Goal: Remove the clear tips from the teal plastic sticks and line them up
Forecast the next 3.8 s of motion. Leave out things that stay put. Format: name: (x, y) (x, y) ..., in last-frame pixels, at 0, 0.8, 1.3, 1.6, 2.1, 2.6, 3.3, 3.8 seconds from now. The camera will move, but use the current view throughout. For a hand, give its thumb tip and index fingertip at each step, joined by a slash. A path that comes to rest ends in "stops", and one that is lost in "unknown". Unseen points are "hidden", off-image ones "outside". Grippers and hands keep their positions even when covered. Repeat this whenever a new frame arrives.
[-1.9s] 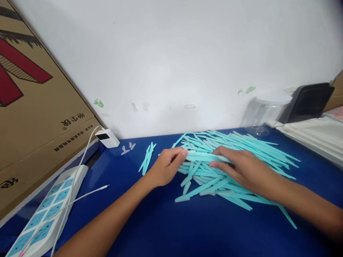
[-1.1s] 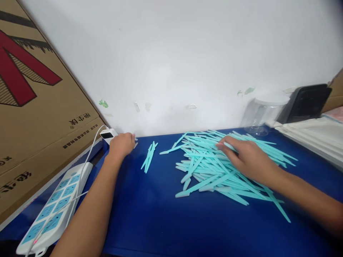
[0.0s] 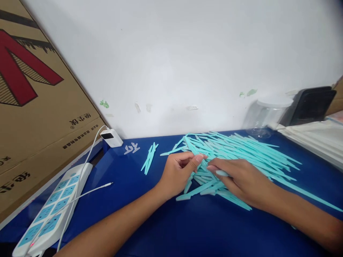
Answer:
teal plastic stick: (204, 158) (150, 158) stops
teal plastic stick: (225, 174) (230, 160) (265, 251) (243, 216) (221, 182) (226, 186) (202, 162) (200, 161)
clear plastic tip: hidden hidden hidden hidden (208, 155) (222, 161) (189, 143) (186, 145)
left hand: (202, 155)/(198, 171) (152, 149)/(143, 156) (228, 197)/(234, 167) (241, 211)/(246, 202) (219, 171)/(214, 178) (235, 185)/(229, 190) (206, 157)/(198, 168) (187, 142)/(188, 144)
right hand: (214, 170)/(209, 171) (223, 159)/(216, 158) (232, 220)/(216, 211) unknown

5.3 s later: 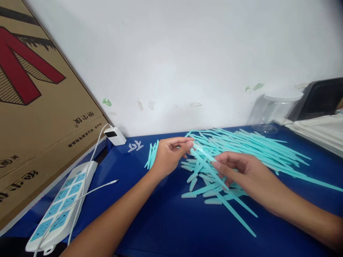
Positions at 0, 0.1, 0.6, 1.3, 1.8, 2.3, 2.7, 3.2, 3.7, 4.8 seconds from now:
teal plastic stick: (208, 158) (208, 161) (207, 163) (208, 158) (206, 159) (209, 161) (211, 153) (217, 149) (208, 159) (152, 157)
clear plastic tip: (195, 144) (193, 146) (194, 146) (187, 143) (187, 146) (177, 137) (138, 143) hidden hidden hidden
left hand: (194, 144)/(194, 142) (195, 144)/(195, 143) (197, 146)/(196, 143) (184, 136)/(183, 138) (190, 148)/(191, 143) (174, 136)/(175, 137) (139, 142)/(137, 142) (178, 136)/(176, 142) (209, 156)/(205, 168) (162, 152)/(150, 158)
right hand: (211, 166)/(213, 170) (210, 169)/(216, 176) (208, 179)/(224, 191) (212, 171)/(230, 186) (212, 170)/(230, 185) (215, 166)/(231, 181) (217, 161)/(233, 176) (218, 156)/(218, 167) (211, 171)/(219, 184) (216, 159)/(225, 174)

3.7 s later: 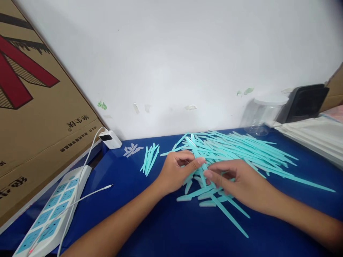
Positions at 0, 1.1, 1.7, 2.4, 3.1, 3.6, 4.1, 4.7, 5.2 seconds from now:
teal plastic stick: (172, 151) (172, 151) (172, 151) (172, 151) (175, 152) (174, 141) (186, 132) (205, 142) (212, 150)
teal plastic stick: (201, 161) (148, 160) (136, 157) (149, 161) hidden hidden hidden (148, 160) (148, 160)
teal plastic stick: hidden hidden hidden hidden hidden (221, 158) (210, 145) (216, 150) (216, 153)
clear plastic tip: (163, 154) (163, 154) (163, 154) (163, 154) (164, 148) (165, 143) hidden hidden (202, 169)
left hand: (203, 159)/(199, 170) (158, 155)/(146, 161) (142, 149)/(135, 151) (159, 154)/(145, 161) (171, 152)/(168, 152) (171, 143)/(169, 144) (175, 138)/(178, 147) (203, 161)/(199, 168) (212, 174)/(208, 177)
right hand: (204, 173)/(213, 186) (209, 161)/(219, 176) (210, 162)/(220, 176) (210, 160)/(219, 175) (211, 161)/(222, 176) (215, 161)/(212, 159) (214, 150)/(216, 153) (211, 159)/(217, 168) (206, 164)/(219, 173)

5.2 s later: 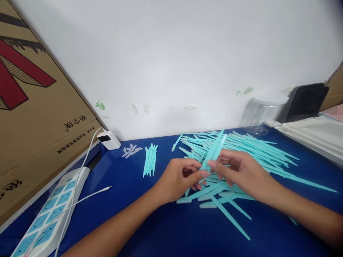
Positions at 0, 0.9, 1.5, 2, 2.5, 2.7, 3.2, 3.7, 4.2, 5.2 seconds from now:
teal plastic stick: (212, 151) (202, 158) (203, 158) (219, 145) (216, 148) (214, 142) (206, 162) (189, 149) (146, 158) (145, 160)
teal plastic stick: (217, 153) (204, 160) (204, 161) (219, 149) (216, 151) (209, 145) (202, 162) (185, 147) (143, 158) (140, 162)
clear plastic tip: (203, 170) (189, 157) (188, 157) (133, 135) hidden hidden hidden hidden hidden hidden
left hand: (212, 175)/(208, 178) (191, 160)/(197, 155) (192, 160)/(194, 159) (136, 135)/(134, 136) (140, 137)/(135, 139) (179, 142)/(179, 146) (207, 162)/(204, 182) (190, 151)/(185, 162) (149, 152)/(144, 156) (193, 166)/(188, 169)
right hand: (206, 165)/(219, 174) (215, 162)/(205, 157) (212, 162)/(214, 169) (224, 145)/(223, 149) (220, 147)/(221, 156) (215, 152)/(213, 166) (206, 170)/(212, 189) (205, 174)/(215, 193) (208, 168)/(222, 185) (215, 158)/(210, 158)

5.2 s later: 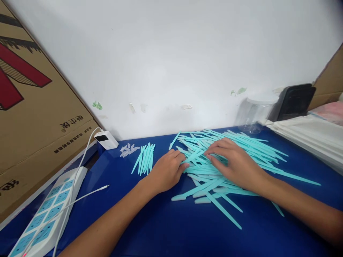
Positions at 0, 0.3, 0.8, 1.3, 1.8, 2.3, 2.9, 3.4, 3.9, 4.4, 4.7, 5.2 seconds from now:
teal plastic stick: (195, 156) (196, 157) (197, 153) (201, 145) (202, 146) (196, 155) (144, 150) (143, 159) (151, 157) (151, 156) (153, 155) hidden
clear plastic tip: hidden hidden (180, 150) (151, 131) (132, 141) hidden hidden hidden hidden hidden hidden hidden
left hand: (188, 164)/(184, 167) (189, 162)/(185, 161) (186, 152)/(184, 154) (153, 130)/(154, 132) (133, 139)/(129, 142) (203, 163)/(200, 177) (145, 149)/(142, 154) (152, 151)/(136, 154) (149, 147)/(139, 155) (152, 162)/(136, 164) (153, 147)/(143, 157) (175, 152)/(176, 148)
right hand: (209, 156)/(204, 156) (206, 158)/(202, 147) (208, 155)/(208, 163) (212, 147)/(216, 159) (211, 149)/(213, 160) (203, 160)/(206, 175) (204, 158)/(205, 168) (205, 157)/(206, 166) (206, 158)/(206, 166) (205, 158)/(205, 166) (206, 156)/(206, 165) (209, 154)/(207, 156)

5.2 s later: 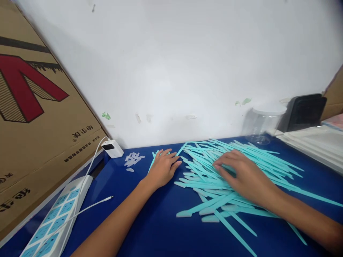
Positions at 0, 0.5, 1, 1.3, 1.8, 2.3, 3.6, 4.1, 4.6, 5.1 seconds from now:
teal plastic stick: (181, 150) (180, 150) (187, 144) (198, 157) (199, 157) (203, 160) (213, 158) (212, 159) (202, 168) (164, 150)
clear plastic tip: (176, 157) (177, 155) (177, 154) (185, 161) (185, 161) (188, 164) (173, 152) (135, 155) hidden hidden
left hand: (180, 162)/(181, 158) (171, 154)/(174, 144) (179, 154)/(181, 153) (187, 159)/(188, 153) (189, 159)/(189, 171) (190, 164)/(185, 175) (173, 152)/(174, 154) (136, 156)/(131, 157) (213, 179)/(217, 196) (168, 151)/(166, 160)
right hand: (216, 167)/(214, 168) (220, 165)/(219, 169) (223, 155)/(222, 159) (214, 164)/(209, 164) (213, 168)/(210, 169) (218, 162)/(214, 146) (223, 161)/(226, 170) (221, 160)/(224, 169) (209, 174)/(218, 198) (211, 173)/(211, 178)

